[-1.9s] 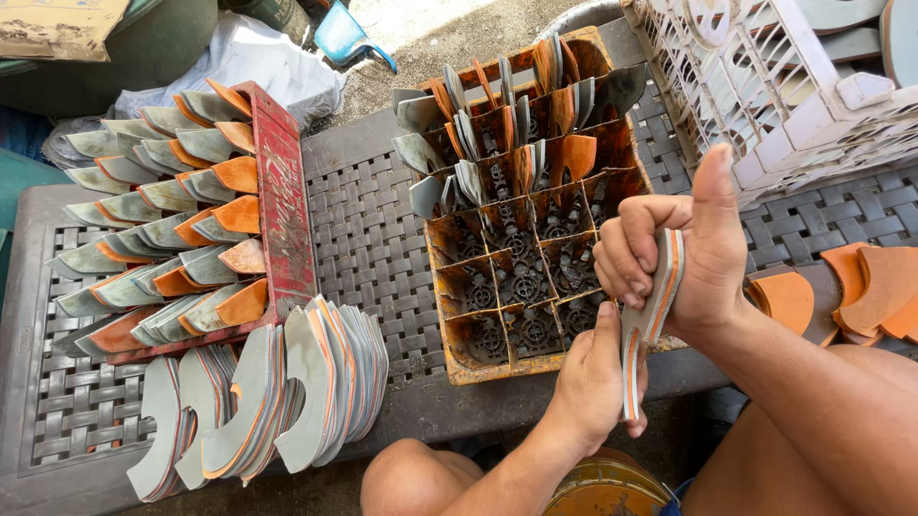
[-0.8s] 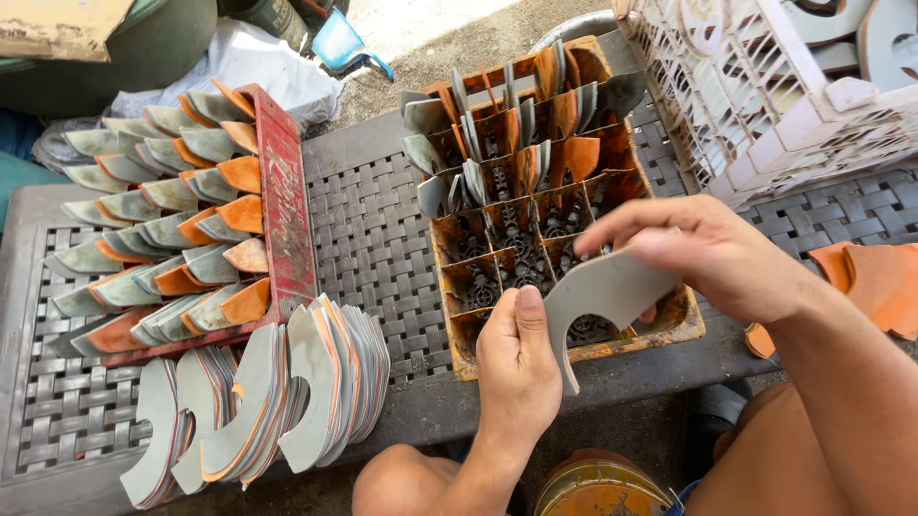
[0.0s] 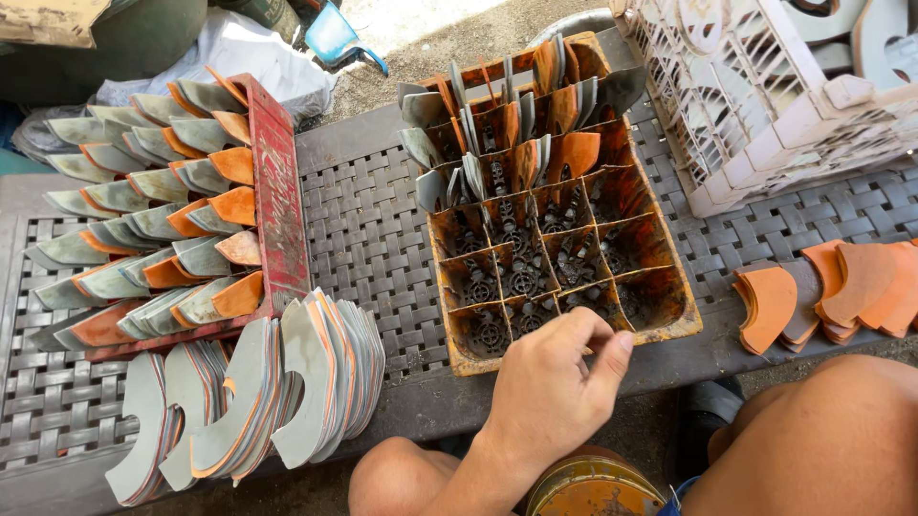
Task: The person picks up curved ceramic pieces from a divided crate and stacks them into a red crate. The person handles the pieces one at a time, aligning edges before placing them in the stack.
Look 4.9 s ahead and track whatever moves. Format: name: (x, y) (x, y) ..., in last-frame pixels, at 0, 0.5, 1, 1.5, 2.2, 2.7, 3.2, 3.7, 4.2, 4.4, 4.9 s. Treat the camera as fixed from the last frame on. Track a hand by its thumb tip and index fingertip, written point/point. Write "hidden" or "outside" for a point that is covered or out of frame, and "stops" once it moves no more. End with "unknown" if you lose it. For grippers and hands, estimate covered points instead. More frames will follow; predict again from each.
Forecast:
orange curved piece: (578, 153) (578, 153) (542, 155) (549, 152) (633, 262) (678, 254) (619, 267) (541, 273) (574, 290) (575, 297) (584, 322)
gray curved piece: hidden hidden hidden (536, 160) (536, 160) (570, 128) (551, 277) (541, 297) (583, 322) (581, 315) (582, 326)
left hand: (630, 339)/(609, 348) (600, 343)/(577, 351) (589, 343)/(562, 350) (584, 343)/(557, 348) (563, 325)/(541, 327) (551, 317)/(529, 302) (573, 309)/(557, 269) (555, 320)/(513, 270) (604, 343)/(602, 302) (590, 325)/(601, 299) (594, 327)/(604, 310)
right hand: (781, 107)/(806, 63) (563, 199)/(563, 125) (544, 174)/(548, 136) (560, 170)/(549, 142) (593, 158)/(605, 123) (596, 158)/(596, 112) (587, 237)/(566, 212) (542, 285)/(524, 205) (536, 241)/(537, 235) (586, 231)/(520, 220) (562, 269)/(530, 199)

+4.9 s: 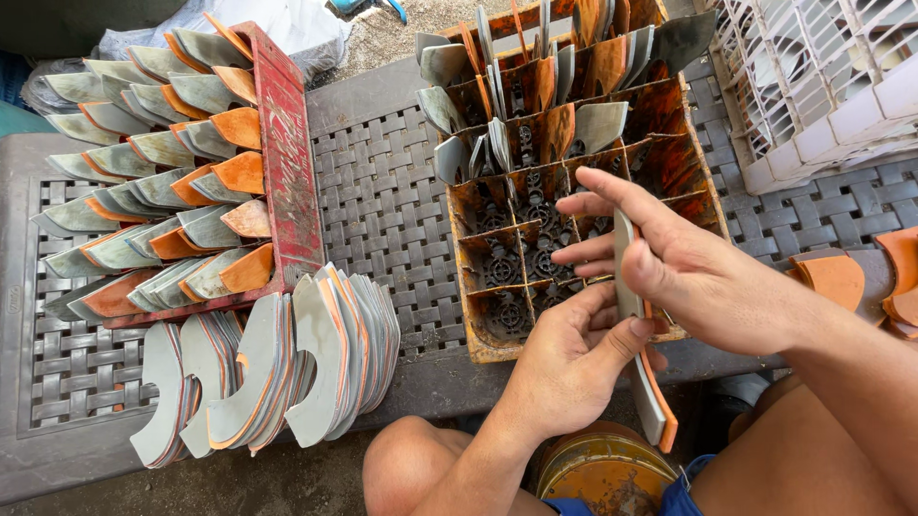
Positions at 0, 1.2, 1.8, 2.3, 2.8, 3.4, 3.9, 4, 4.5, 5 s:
orange curved piece: (650, 322) (637, 298) (641, 282) (644, 293) (644, 297) (647, 296) (662, 292) (661, 292) (657, 282) (660, 280)
gray curved piece: (633, 318) (629, 298) (629, 293) (634, 297) (634, 300) (637, 299) (652, 295) (652, 295) (640, 280) (643, 278)
left hand: (646, 320)/(655, 300) (646, 315)/(655, 300) (633, 302)/(654, 310) (633, 306)/(657, 312) (633, 305)/(658, 318) (643, 319)/(666, 309) (653, 348)/(674, 325) (653, 349)/(674, 324) (648, 336)/(653, 309) (647, 334)/(654, 302)
right hand: (628, 260)/(584, 170) (629, 253)/(597, 209) (638, 262)/(604, 206) (637, 260)/(605, 209) (635, 269)/(599, 214) (642, 303)/(618, 193) (661, 304)/(640, 183) (659, 304)/(639, 182) (645, 248)/(616, 215) (652, 247)/(626, 215)

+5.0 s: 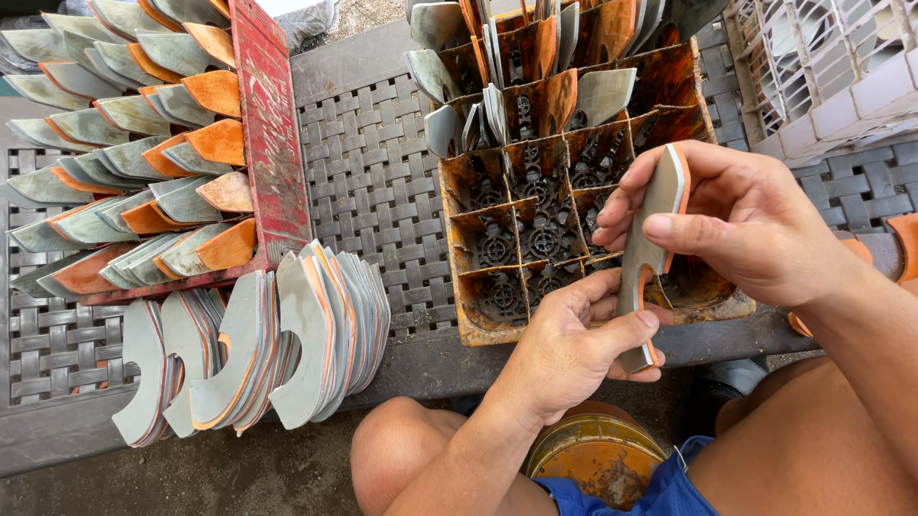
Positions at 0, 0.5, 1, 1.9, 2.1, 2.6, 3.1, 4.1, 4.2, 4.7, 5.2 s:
orange curved piece: (666, 258) (702, 270) (692, 261) (651, 239) (664, 241) (686, 244) (651, 189) (868, 238) (847, 245) (736, 283) (644, 181)
gray curved piece: (647, 255) (692, 270) (715, 246) (665, 246) (681, 256) (702, 255) (660, 195) (860, 262) (837, 275) (728, 243) (649, 229)
gray curved piece: (604, 95) (604, 95) (604, 95) (604, 95) (604, 95) (604, 95) (604, 95) (716, 72) (708, 188) (599, 199) (624, 268)
left hand: (649, 315)/(657, 281) (690, 332)/(704, 312) (700, 332)/(673, 326) (674, 304)/(623, 313) (683, 329)/(638, 301) (665, 361)/(655, 293) (666, 332)/(611, 238) (606, 292)/(563, 237) (619, 303)/(556, 234) (585, 268)/(580, 237) (623, 298)/(659, 262)
right hand: (659, 222)/(631, 187) (716, 114)/(704, 209) (868, 44)/(759, 191) (768, 106)/(622, 164) (679, 164)/(626, 153) (719, 176)/(659, 161) (685, 133)/(653, 143) (747, 98)/(754, 99) (777, 176)/(763, 150) (866, 95)/(692, 172) (804, 174)/(655, 89)

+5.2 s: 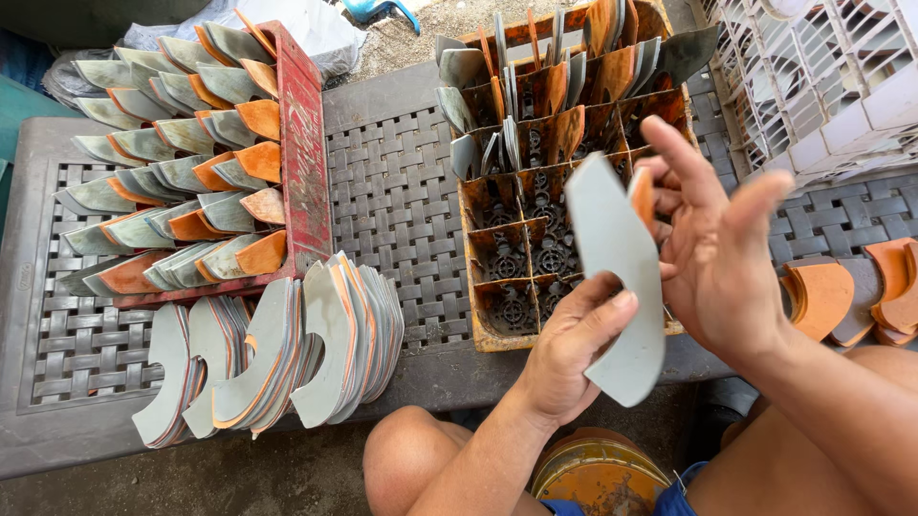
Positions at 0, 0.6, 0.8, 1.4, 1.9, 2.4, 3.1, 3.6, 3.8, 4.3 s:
orange curved piece: (641, 201) (606, 222) (612, 226) (592, 225) (603, 225) (634, 264) (644, 273) stops
gray curved piece: (646, 243) (579, 231) (591, 229) (588, 225) (597, 225) (625, 264) (637, 273) stops
gray curved piece: (624, 272) (615, 240) (637, 237) (611, 226) (611, 221) (641, 260) (655, 266) stops
left hand: (623, 301)/(654, 272) (612, 296)/(599, 261) (624, 287)/(586, 261) (594, 277)/(589, 239) (610, 285)/(593, 241) (624, 292)/(624, 263) (646, 307)/(647, 274) (638, 304)/(634, 275) (640, 306)/(638, 281) (650, 309)/(660, 306)
right hand: (767, 186)/(651, 122) (601, 288)/(611, 221) (621, 274)/(622, 211) (609, 234)/(600, 192) (613, 233)/(598, 193) (642, 218)/(635, 140) (657, 283)/(637, 153) (653, 212)/(624, 195) (646, 215)/(622, 196) (642, 222)/(625, 200)

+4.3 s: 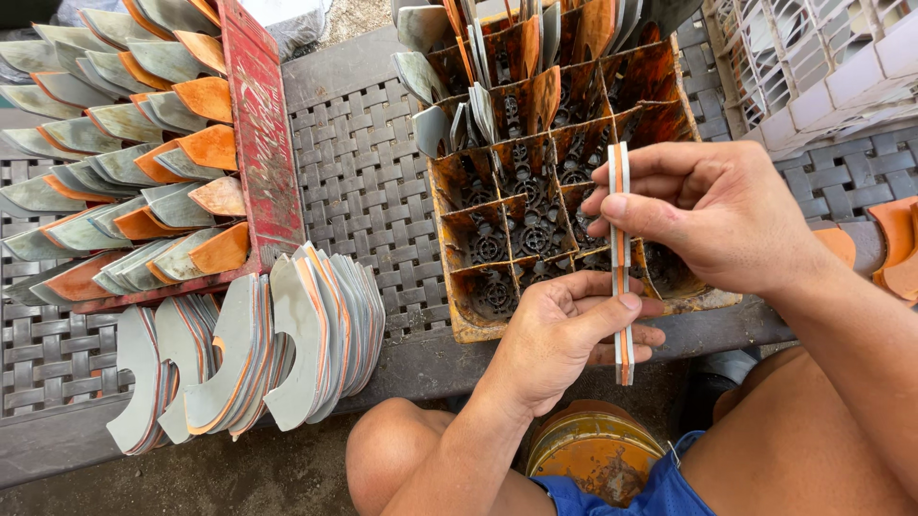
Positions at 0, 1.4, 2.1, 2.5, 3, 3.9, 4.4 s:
orange curved piece: (621, 262) (621, 265) (642, 284) (635, 272) (632, 270) (672, 270) (603, 256)
gray curved piece: (615, 262) (614, 265) (634, 284) (627, 271) (624, 270) (641, 278) (605, 259)
gray curved piece: (627, 262) (627, 265) (648, 284) (641, 272) (639, 270) (679, 272) (611, 261)
left hand: (630, 295)/(642, 289) (635, 308)/(636, 293) (651, 326)/(657, 304) (648, 315)/(644, 286) (650, 314)/(651, 286) (651, 326)/(680, 329) (537, 286)/(607, 323)
right hand: (618, 202)/(600, 176) (608, 203)/(587, 198) (650, 319)/(598, 159) (599, 232)/(584, 226) (591, 241)/(589, 236) (691, 79)/(622, 205) (715, 72)/(607, 191)

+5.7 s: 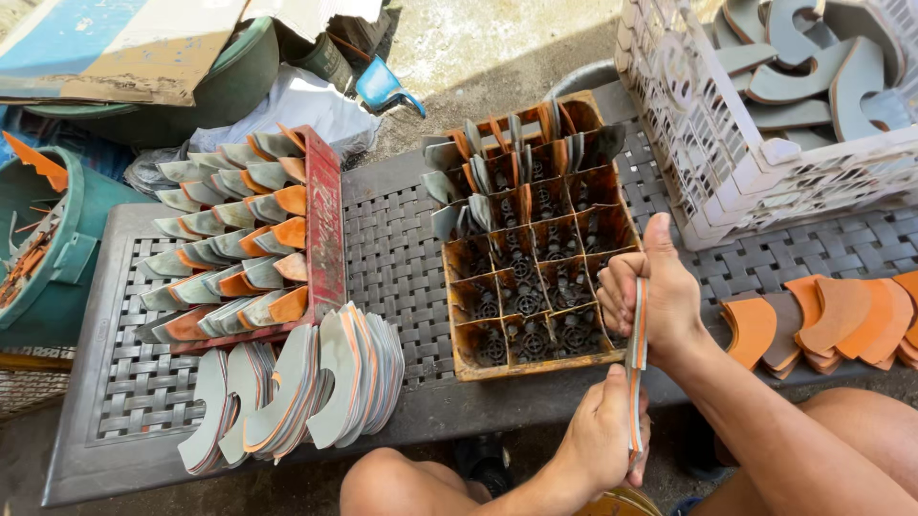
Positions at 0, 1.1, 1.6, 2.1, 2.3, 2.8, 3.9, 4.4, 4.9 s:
orange curved piece: (637, 358) (717, 194) hidden hidden hidden hidden hidden hidden hidden
gray curved piece: (633, 358) (716, 203) hidden hidden hidden hidden hidden hidden hidden
gray curved piece: (643, 358) (717, 190) hidden hidden hidden hidden hidden hidden hidden
dark-stained orange curved piece: (525, 204) (525, 204) (525, 204) (525, 204) (521, 222) (517, 221) (467, 242) (468, 239) (455, 230)
left hand: (615, 364)/(640, 419) (504, 274)/(547, 301) (548, 318)/(543, 326) (475, 263)/(464, 280) (485, 268)/(473, 270) (495, 261)/(454, 218) (465, 259)/(445, 230) (462, 258)/(442, 230) (451, 252)/(432, 229)
right hand: (667, 220)/(640, 302) (735, 248)/(724, 235) unknown

